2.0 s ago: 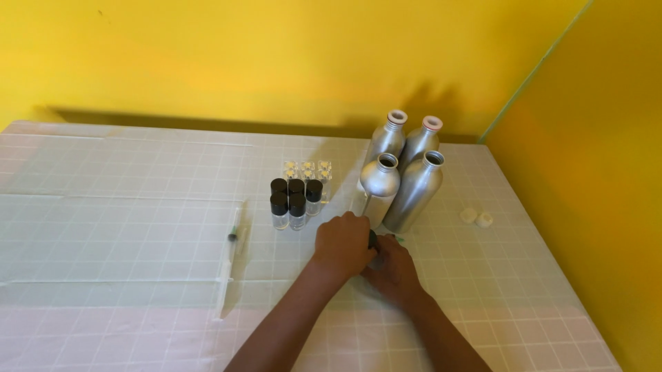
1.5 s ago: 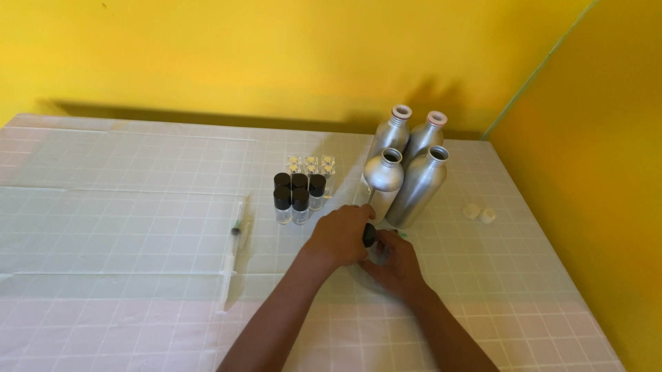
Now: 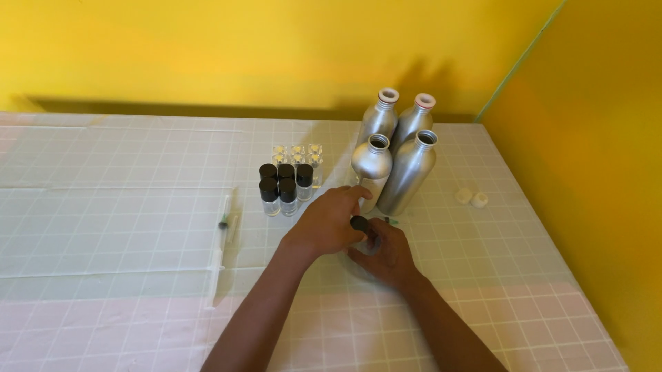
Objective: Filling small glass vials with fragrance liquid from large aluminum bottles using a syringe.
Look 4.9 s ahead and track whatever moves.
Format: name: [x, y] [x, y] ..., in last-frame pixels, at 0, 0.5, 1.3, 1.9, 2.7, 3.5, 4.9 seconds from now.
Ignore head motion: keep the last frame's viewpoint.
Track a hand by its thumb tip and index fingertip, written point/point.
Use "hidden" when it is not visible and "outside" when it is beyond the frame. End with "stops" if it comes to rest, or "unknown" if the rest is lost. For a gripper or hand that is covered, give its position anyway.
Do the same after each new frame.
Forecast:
small glass vial with black cap and yellowish liquid: [360, 231] [361, 231] [237, 151] [255, 186] [256, 184] [262, 181] [275, 177]
small glass vial with black cap: [268, 175] [268, 175] [268, 175] [268, 175] [268, 175] [280, 175] [293, 174]
small glass vial with black cap: [287, 174] [287, 174] [287, 174] [287, 174] [287, 174] [297, 177] [311, 182]
small clear glass vial: [304, 183] [304, 183] [304, 183] [304, 183] [304, 183] [315, 181] [327, 181]
black vial cap: [304, 173] [304, 173] [304, 173] [304, 173] [304, 173] [315, 173] [328, 172]
left hand: [360, 240]/[368, 202] [357, 241]/[375, 208] [244, 153]/[221, 128] [258, 189]/[251, 164] [254, 203]/[246, 179] [257, 201]/[254, 179] [260, 196]/[267, 190]
right hand: [345, 247]/[360, 236] [356, 239]/[361, 237] [352, 249]/[356, 232] stops

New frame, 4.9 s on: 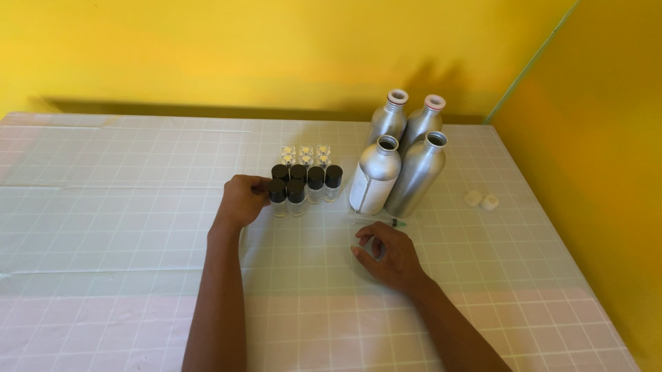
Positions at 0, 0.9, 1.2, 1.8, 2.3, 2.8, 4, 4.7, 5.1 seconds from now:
small clear glass vial: [332, 183] [336, 179] [335, 181] [338, 196] [319, 197] [313, 201] [313, 201] [316, 196] [322, 206]
black vial cap: [333, 174] [335, 172] [335, 174] [338, 189] [319, 190] [314, 191] [314, 191] [316, 189] [323, 199]
left hand: [266, 197]/[272, 191] [330, 189]/[339, 180] [337, 187]/[343, 184] [339, 201]/[343, 177] [315, 199]/[321, 176] [303, 192]/[303, 173] [274, 202]/[266, 181] [314, 204]/[304, 182] [325, 207]/[309, 191]

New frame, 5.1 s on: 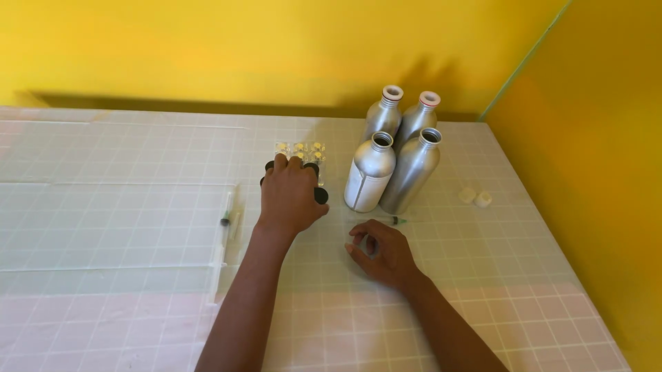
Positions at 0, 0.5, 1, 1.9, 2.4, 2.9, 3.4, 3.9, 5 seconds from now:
small clear glass vial: [320, 203] [355, 223] [367, 231] stops
black vial cap: [321, 195] [355, 209] [359, 216] [357, 213] [355, 218] [350, 215] stops
left hand: [323, 204]/[306, 188] [358, 223]/[352, 205] [380, 203]/[339, 216] [358, 183]/[344, 227] [362, 205]/[343, 216] [366, 204]/[360, 214] [357, 205]/[340, 224] [361, 201]/[355, 213] [365, 203]/[356, 224]
right hand: [350, 246]/[353, 235] [344, 248]/[352, 228] [355, 239]/[369, 243] [350, 238]/[363, 238] stops

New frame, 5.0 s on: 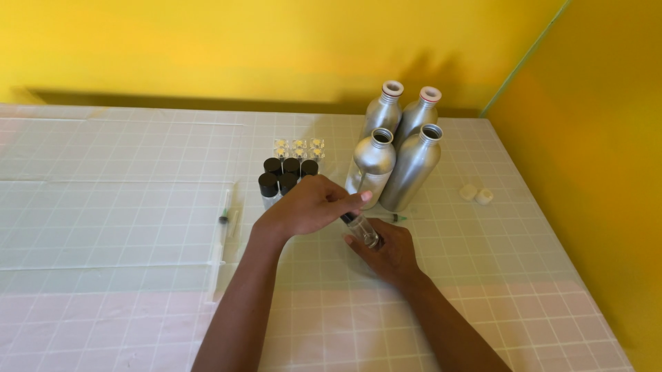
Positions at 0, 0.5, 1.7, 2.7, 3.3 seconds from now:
black vial cap: [349, 216] [349, 218] [332, 188] [334, 207] [341, 210]
left hand: [364, 199]/[354, 220] [357, 200]/[325, 228] [340, 204]/[331, 182] [340, 221]/[328, 205] [335, 221]/[343, 201]

